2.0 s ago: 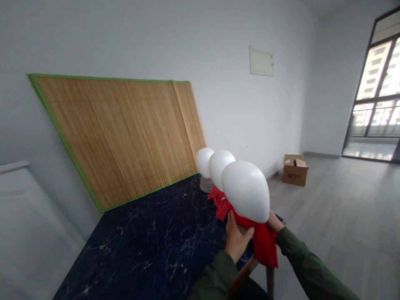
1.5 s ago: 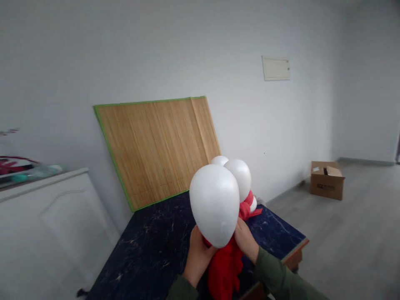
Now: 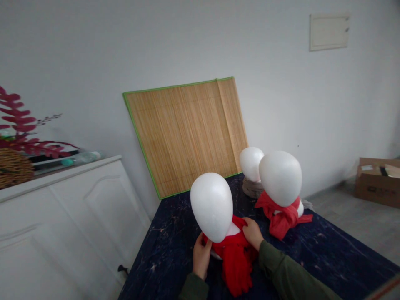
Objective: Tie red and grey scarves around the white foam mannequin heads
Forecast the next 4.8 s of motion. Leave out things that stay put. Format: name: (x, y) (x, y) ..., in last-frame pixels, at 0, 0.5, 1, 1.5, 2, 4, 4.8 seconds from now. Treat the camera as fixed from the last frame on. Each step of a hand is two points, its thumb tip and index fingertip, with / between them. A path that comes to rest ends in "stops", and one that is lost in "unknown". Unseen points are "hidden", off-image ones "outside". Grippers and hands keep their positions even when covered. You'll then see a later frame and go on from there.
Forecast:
white foam mannequin head: (212, 209) (215, 208) (214, 214) (215, 208) (222, 204) (170, 195) (168, 195)
bright red scarf: (236, 257) (237, 261) (235, 267) (234, 263) (229, 262) (199, 228) (206, 233)
left hand: (212, 236)/(208, 229) (210, 236)/(206, 230) (206, 238)/(205, 236) (208, 239)/(208, 232) (206, 236)/(208, 232) (175, 218)/(168, 219) (187, 226)/(179, 223)
right hand: (244, 227)/(237, 220) (240, 219)/(240, 220) (240, 222)/(239, 223) (240, 222)/(239, 222) (237, 218)/(229, 225) (196, 239)/(198, 226) (212, 265)/(217, 235)

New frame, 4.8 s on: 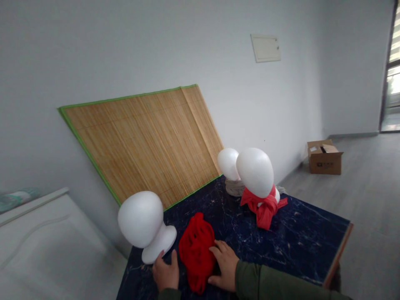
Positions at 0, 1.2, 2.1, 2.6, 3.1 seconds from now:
bright red scarf: (197, 252) (202, 265) (194, 245) (196, 239) (195, 247)
left hand: (174, 251)/(164, 251) (197, 270)/(194, 254) (196, 259)/(198, 239) (196, 251)/(193, 239) (260, 256)/(260, 241)
right hand: (210, 286)/(209, 248) (212, 273)/(211, 274) (194, 240)/(193, 235) (216, 238)/(209, 235) (281, 186)/(278, 185)

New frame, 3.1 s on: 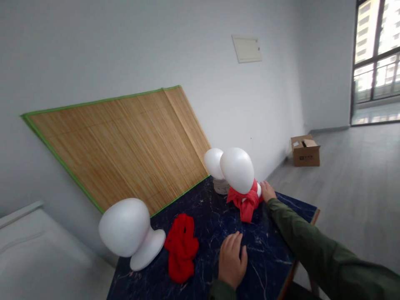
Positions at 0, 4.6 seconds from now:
right hand: (262, 182)/(261, 181) (237, 183)/(239, 178)

